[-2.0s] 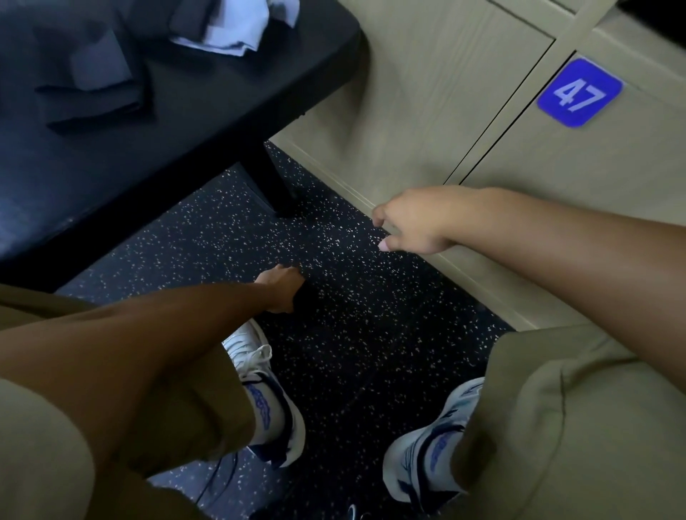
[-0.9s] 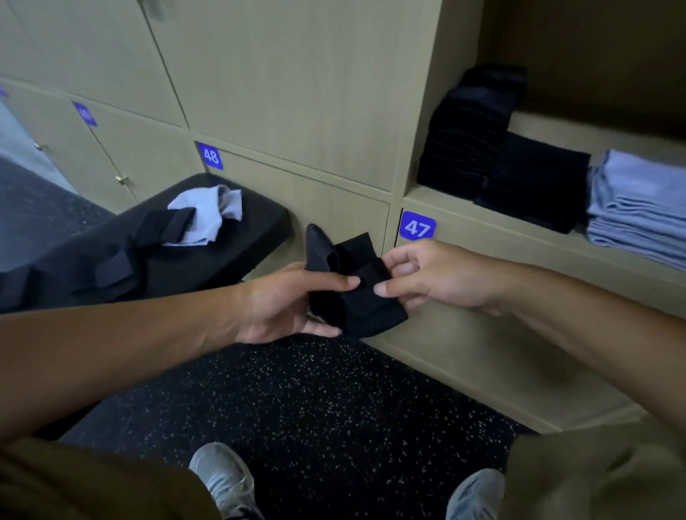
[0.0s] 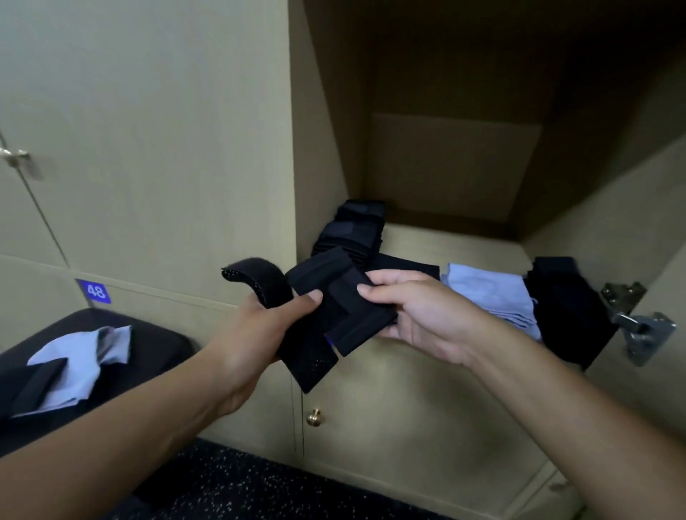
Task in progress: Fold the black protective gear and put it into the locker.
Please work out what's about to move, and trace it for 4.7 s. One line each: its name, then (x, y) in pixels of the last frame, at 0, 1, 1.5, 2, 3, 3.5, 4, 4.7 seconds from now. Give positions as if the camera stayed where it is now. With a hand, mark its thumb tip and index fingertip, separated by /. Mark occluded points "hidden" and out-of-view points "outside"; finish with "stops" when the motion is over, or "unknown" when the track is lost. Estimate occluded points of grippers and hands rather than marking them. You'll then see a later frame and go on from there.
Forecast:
black wrist wrap: (348, 300) (382, 245) (347, 219) (344, 226) stops
long black strap: (289, 319) (304, 288) (293, 325) (270, 326) (287, 330) (391, 324) (439, 317) (568, 280)
left hand: (320, 292)/(326, 286) (326, 257)/(328, 284) (319, 287)/(318, 307) (297, 294)/(296, 309) (320, 302)/(329, 320) (384, 316)/(383, 303) (434, 300)/(440, 274) (568, 282)/(561, 238)
right hand: (357, 292)/(342, 286) (394, 246)/(380, 243) (358, 218)/(352, 216) (358, 222)/(372, 214) (321, 239)/(325, 273) (387, 269)/(409, 306) (488, 356)/(495, 343) (502, 414)/(512, 402)

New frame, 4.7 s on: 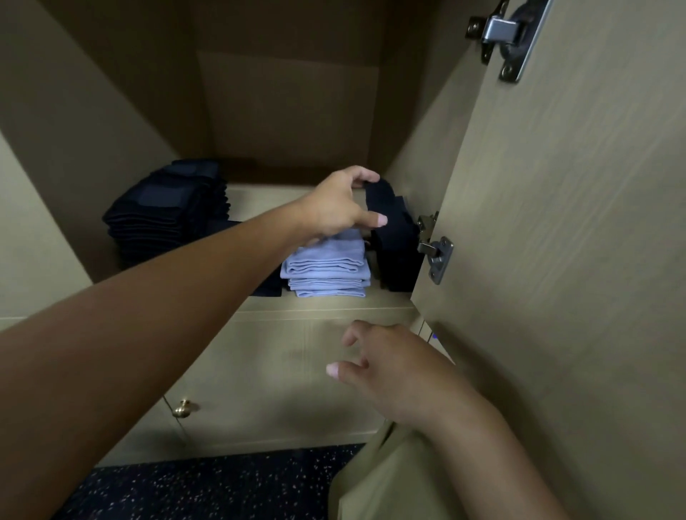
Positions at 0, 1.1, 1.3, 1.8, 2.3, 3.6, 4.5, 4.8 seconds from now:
left hand: (385, 222)/(381, 180) (407, 245)/(389, 196) (407, 242)/(393, 204) (347, 226)/(338, 228) (67, 323)/(93, 316) outside outside outside
right hand: (327, 360)/(344, 345) (327, 363)/(339, 343) (328, 364)/(342, 348) (316, 357)/(323, 340) (171, 374)/(186, 347) outside outside outside

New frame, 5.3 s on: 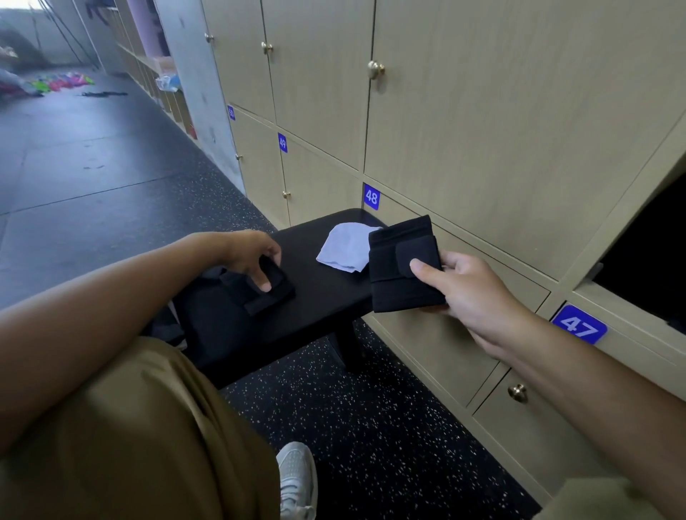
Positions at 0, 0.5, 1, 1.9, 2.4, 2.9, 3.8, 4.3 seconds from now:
black wrist wrap: (405, 264) (475, 234) (681, 224) outside outside outside hidden hidden
black wrist wrap: (260, 286) (345, 270) (486, 265) (606, 288) (594, 291) (612, 255) outside outside
left hand: (262, 290)/(272, 272) (352, 269)/(340, 253) (503, 256)/(483, 243) (618, 269)/(600, 264) (609, 274)/(587, 266) (630, 228)/(598, 231) outside/(654, 232) (636, 261)/(611, 263)
right hand: (413, 261)/(405, 258) (486, 235)/(470, 231) (672, 232)/(644, 224) outside outside outside outside outside

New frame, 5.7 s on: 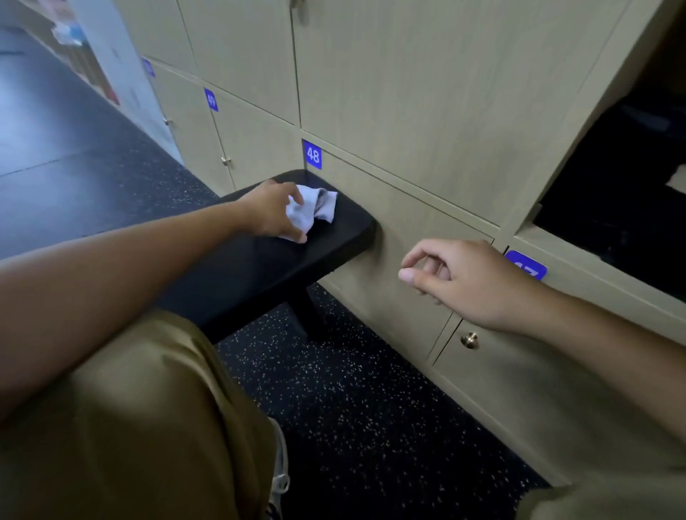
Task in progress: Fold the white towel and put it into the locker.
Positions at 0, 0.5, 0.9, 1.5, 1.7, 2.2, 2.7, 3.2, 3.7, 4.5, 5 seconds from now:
white towel: (309, 210) (308, 199) (320, 155) (351, 185) (353, 217) (355, 222) (379, 251) (412, 249) (450, 240) outside outside
left hand: (305, 244)/(300, 205) (291, 211)/(278, 208) (310, 132)/(293, 146) (328, 78)/(361, 124) (342, 114)/(344, 153) (306, 142)/(289, 162) (339, 178)/(320, 197) (408, 203)/(397, 221) (470, 155)/(459, 208) (681, 223)/(642, 240) outside
right hand: (401, 270)/(406, 273) (375, 261)/(381, 262) (386, 214)/(382, 205) (374, 261)/(369, 223) (392, 263)/(370, 235) (419, 230)/(406, 236) (446, 220)/(441, 230) (443, 206)/(429, 221) (491, 182)/(465, 213) outside outside

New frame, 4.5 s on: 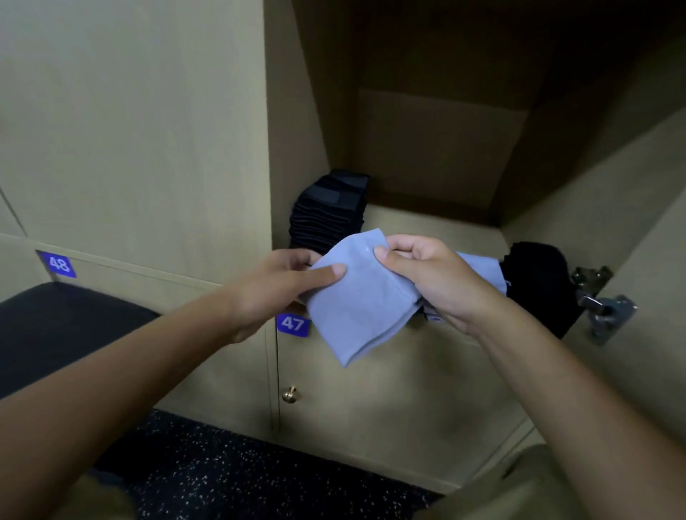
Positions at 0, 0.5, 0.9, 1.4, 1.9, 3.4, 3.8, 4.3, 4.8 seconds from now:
white towel: (361, 297) (430, 246) (466, 249) (469, 256) (462, 262) hidden hidden hidden hidden
left hand: (342, 269)/(337, 282) (414, 241)/(389, 233) (438, 254)/(448, 245) (453, 256)/(447, 244) (441, 256)/(433, 245) outside outside outside outside
right hand: (378, 250)/(367, 264) (453, 245)/(460, 239) (497, 250)/(502, 244) (495, 265)/(498, 251) (496, 272)/(489, 262) outside outside outside outside

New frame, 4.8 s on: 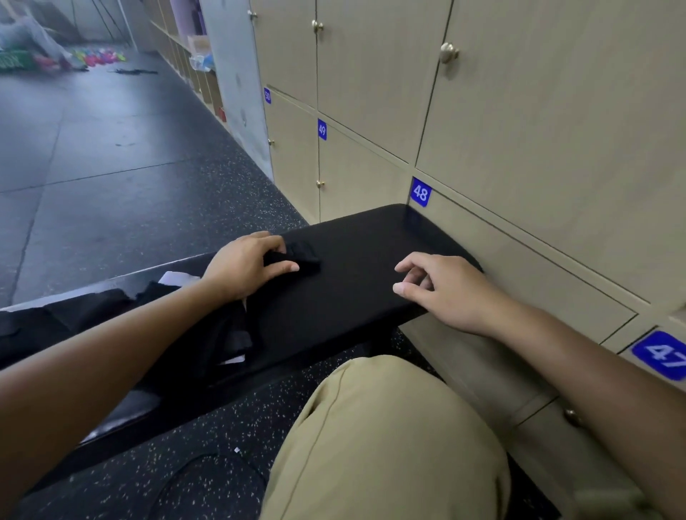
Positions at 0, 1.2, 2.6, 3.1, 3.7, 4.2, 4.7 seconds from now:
black wrist wrap: (295, 258) (446, 99) (439, 237) (425, 253) (526, 244) stops
white towel: hidden (416, 221) (542, 312) (553, 316) (606, 295) (622, 322) (626, 374)
left hand: (297, 265)/(279, 261) (431, 72)/(420, 112) (433, 211)/(420, 244) (443, 218)/(423, 215) (596, 267)/(578, 265) (603, 279)/(590, 285) (633, 331)/(605, 326)
right hand: (395, 284)/(395, 272) (460, 244)/(480, 202) (578, 270)/(567, 291) (599, 272)/(579, 295) (681, 248)/(664, 256) (636, 302)/(623, 312) (673, 350)/(645, 354)

